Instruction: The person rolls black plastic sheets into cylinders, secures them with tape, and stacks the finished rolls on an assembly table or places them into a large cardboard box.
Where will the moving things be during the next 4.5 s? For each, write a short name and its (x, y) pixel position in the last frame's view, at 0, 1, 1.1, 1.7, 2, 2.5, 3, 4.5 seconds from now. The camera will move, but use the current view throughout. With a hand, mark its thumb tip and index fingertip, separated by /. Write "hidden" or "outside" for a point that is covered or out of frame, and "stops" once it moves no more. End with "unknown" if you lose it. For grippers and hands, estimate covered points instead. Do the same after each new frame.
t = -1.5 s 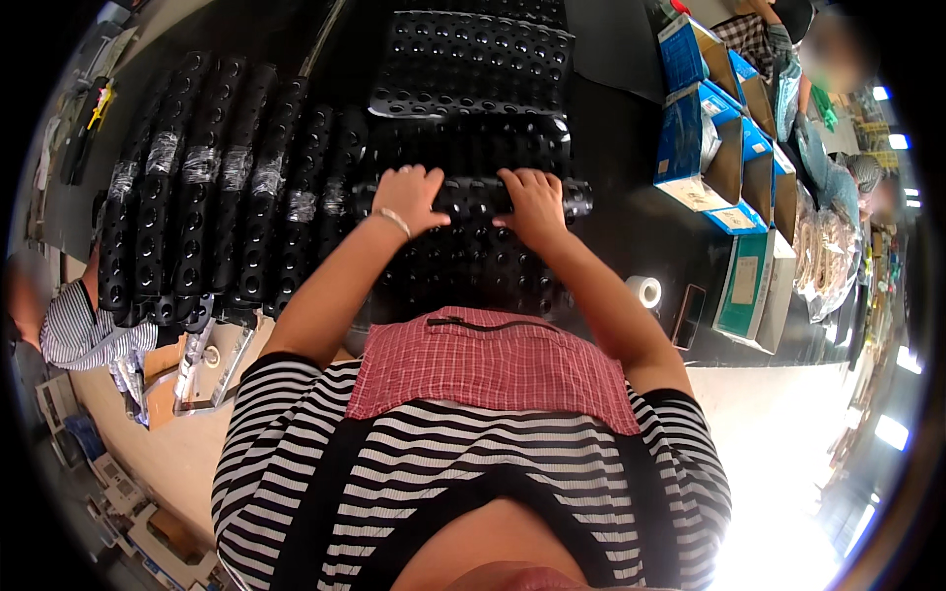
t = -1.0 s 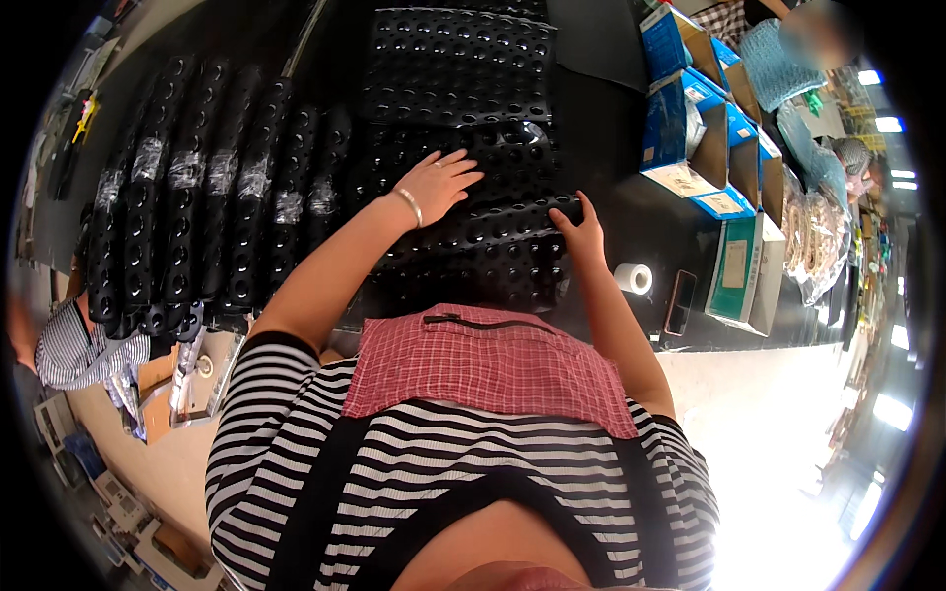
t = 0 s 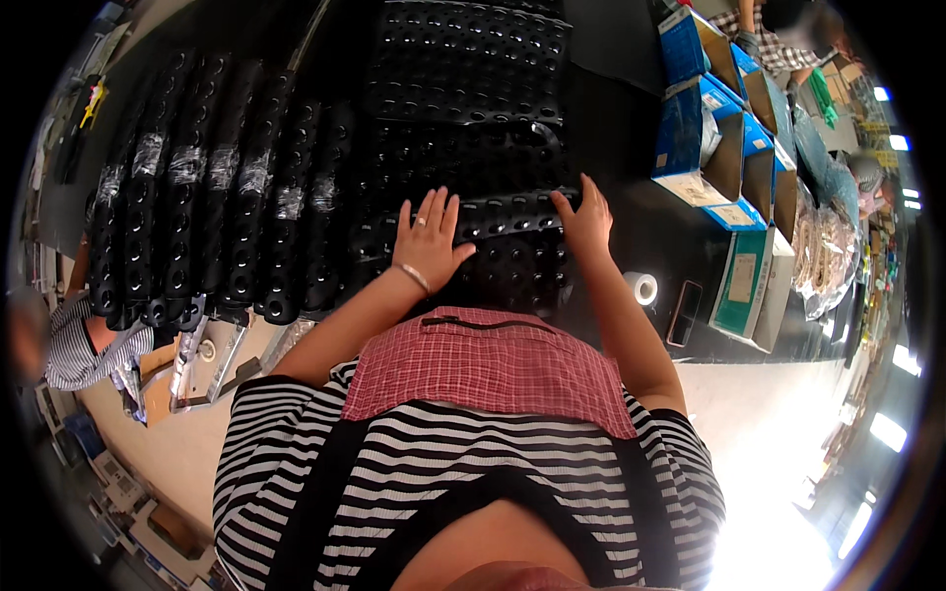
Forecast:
black dimpled plastic sheet: (470, 220) (482, 243) (479, 240) (482, 252) (485, 250) (474, 254) (475, 255) (482, 260)
roll of clear tape: (640, 288) (640, 288) (640, 288) (640, 288) (640, 288) (640, 288) (640, 288) (507, 248)
left hand: (466, 241)/(452, 197) (456, 268)/(453, 228) (456, 268)/(453, 228) (470, 270)/(457, 229) (397, 250)/(388, 234) (371, 261)/(375, 248) (447, 284)/(455, 240) (459, 238)/(458, 236)
right hand: (548, 199)/(574, 177) (590, 219)/(603, 195) (607, 227)/(620, 204) (600, 216)/(610, 203) (580, 226)/(591, 212) (565, 236)/(581, 219) (597, 235)/(604, 221) (492, 244)/(499, 222)

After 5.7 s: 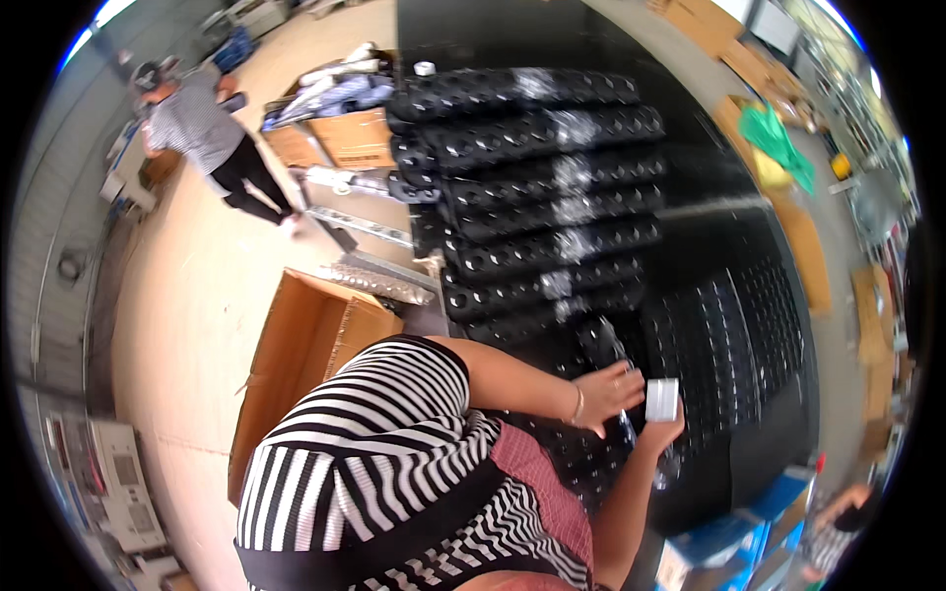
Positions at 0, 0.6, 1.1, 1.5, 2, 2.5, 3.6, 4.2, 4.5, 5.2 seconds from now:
black dimpled plastic sheet: (633, 402) (566, 451) (623, 407) (575, 454) (625, 416) (660, 390) (567, 125) (409, 35) (437, 38) hidden
roll of clear tape: (662, 399) (545, 487) (654, 405) (553, 496) (660, 411) (657, 409) (605, 545) hidden hidden (608, 571)
left hand: (606, 424)/(634, 388) (548, 446)/(571, 424) (588, 423)/(633, 389) (558, 449)/(584, 420) (589, 434)/(639, 395) (645, 398)/(681, 384) (577, 160)/(560, 113) (413, 49)/(400, 22) (438, 48)/(428, 19) (419, 58)/(432, 37)
right hand: (658, 395)/(663, 382) (539, 475)/(555, 465) (649, 399)/(664, 385) (545, 484)/(558, 473) (652, 408)/(670, 396) (654, 405)/(666, 393) (601, 540)/(603, 543) (610, 462)/(611, 467) (612, 461)/(611, 466) (608, 563)/(602, 567)

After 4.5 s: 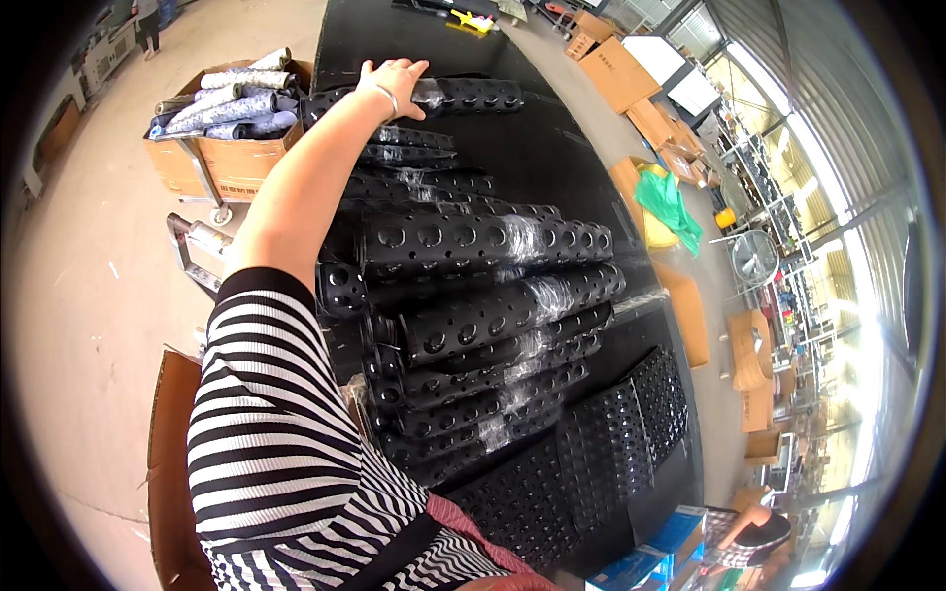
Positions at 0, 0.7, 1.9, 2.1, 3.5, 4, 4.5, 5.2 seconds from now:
black dimpled plastic sheet: (540, 488) (540, 488) (540, 488) (540, 488) (540, 488) (551, 490) (563, 486) (555, 491)
left hand: (419, 112)/(420, 66) (450, 200)/(473, 160) (399, 517)/(406, 512) (411, 509)/(420, 505) (559, 490)/(581, 480) (550, 486)/(564, 483) (615, 454)/(612, 450) (463, 457)/(473, 431)
right hand: (533, 543)/(532, 546) outside outside/(458, 587) outside (482, 589)/(486, 589) (485, 586)/(491, 585) (485, 586)/(496, 584) (493, 581)/(512, 580)

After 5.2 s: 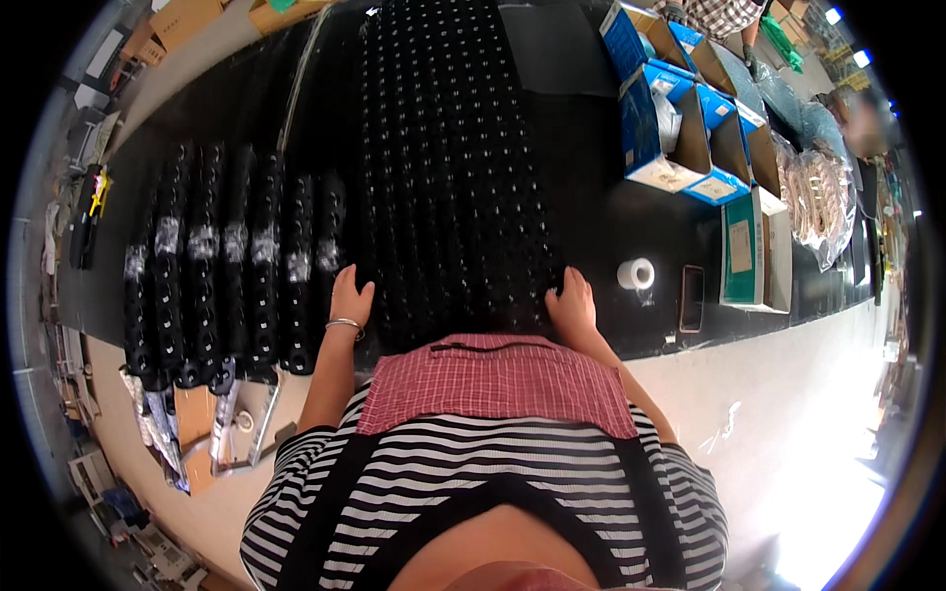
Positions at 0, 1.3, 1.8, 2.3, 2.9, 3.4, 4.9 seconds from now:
left hand: (370, 283)/(352, 263) (323, 307)/(371, 295) (383, 273)/(389, 266) (350, 269)/(357, 254) (397, 277)/(383, 252) (426, 298)/(425, 274) (430, 304)/(429, 297)
right hand: (552, 292)/(567, 267) (563, 230)/(549, 241) (553, 262)/(554, 269) (593, 249)/(586, 245) (546, 264)/(548, 239) (516, 284)/(514, 260) (515, 290)/(520, 284)

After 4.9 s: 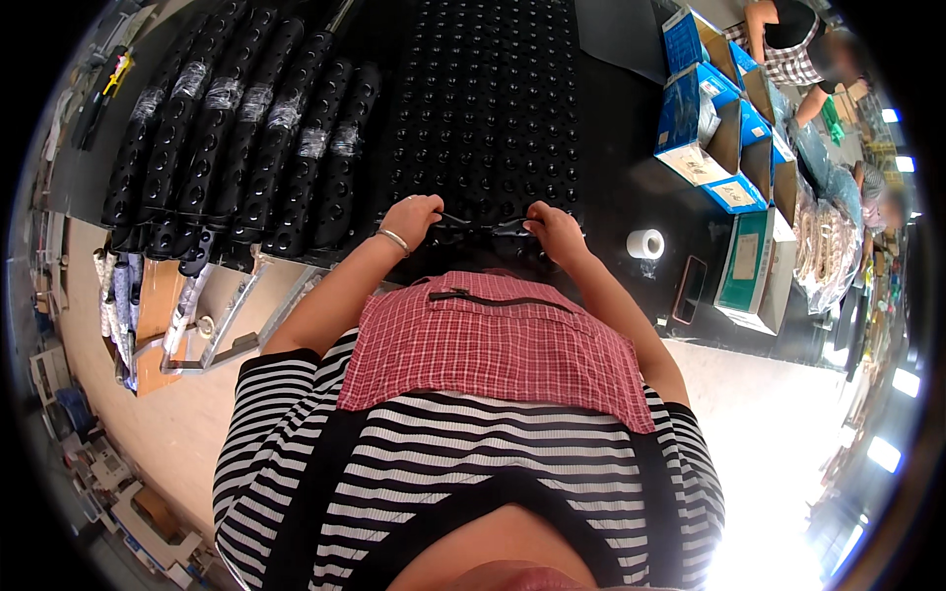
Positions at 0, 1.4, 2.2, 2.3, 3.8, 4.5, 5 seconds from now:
black dimpled plastic sheet: (488, 118) (491, 109) (491, 103) (490, 103) (491, 75) (492, 135) (490, 141)
left hand: (437, 217)/(438, 210) (443, 204)/(443, 191) (444, 198)/(440, 165) (445, 198)/(439, 162) (475, 89)/(466, 65) (457, 210)/(453, 185) (467, 160)/(457, 129)
right hand: (526, 227)/(532, 223) (527, 216)/(532, 195) (527, 210)/(537, 179) (525, 208)/(537, 176) (514, 120)/(521, 93) (521, 212)/(527, 187) (508, 183)/(514, 153)

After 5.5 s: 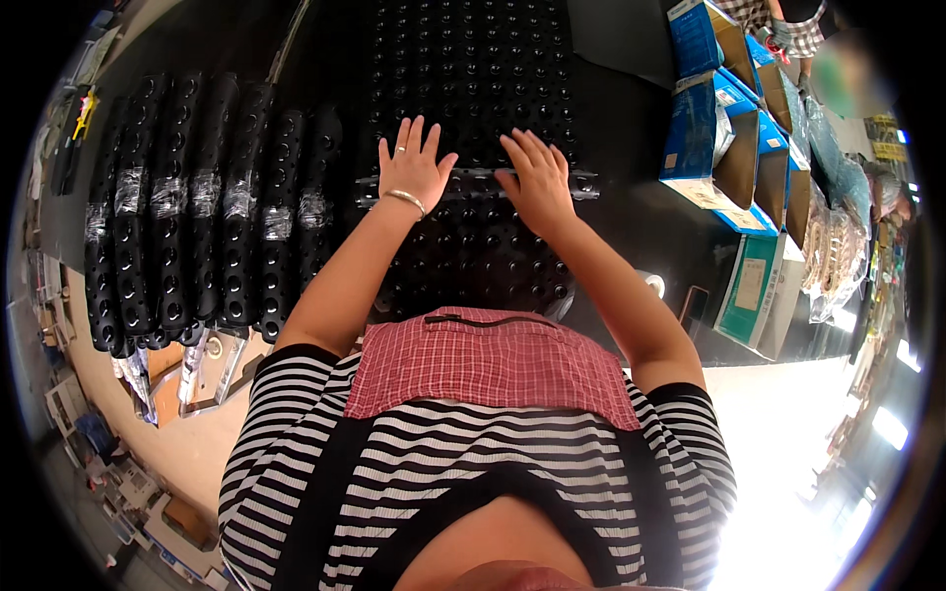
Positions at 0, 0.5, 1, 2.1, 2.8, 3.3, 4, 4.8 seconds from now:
black dimpled plastic sheet: (477, 163) (481, 171) (480, 227) (474, 252) (476, 191) (481, 136) (485, 257) (484, 258)
roll of clear tape: (653, 285) (653, 285) (653, 285) (653, 285) (653, 285) hidden hidden (518, 228)
left hand: (452, 156)/(432, 125) (449, 199)/(439, 163) (457, 223)/(433, 181) (442, 273)/(434, 239) (460, 170)/(452, 139) (464, 157)/(458, 109) (455, 277)/(454, 238) (483, 270)/(467, 225)
right hand: (498, 176)/(503, 139) (516, 192)/(518, 155) (508, 256)/(515, 214) (506, 274)/(503, 234) (500, 176)/(506, 154) (503, 166)/(507, 113) (631, 247)/(640, 222) (515, 219)/(514, 212)

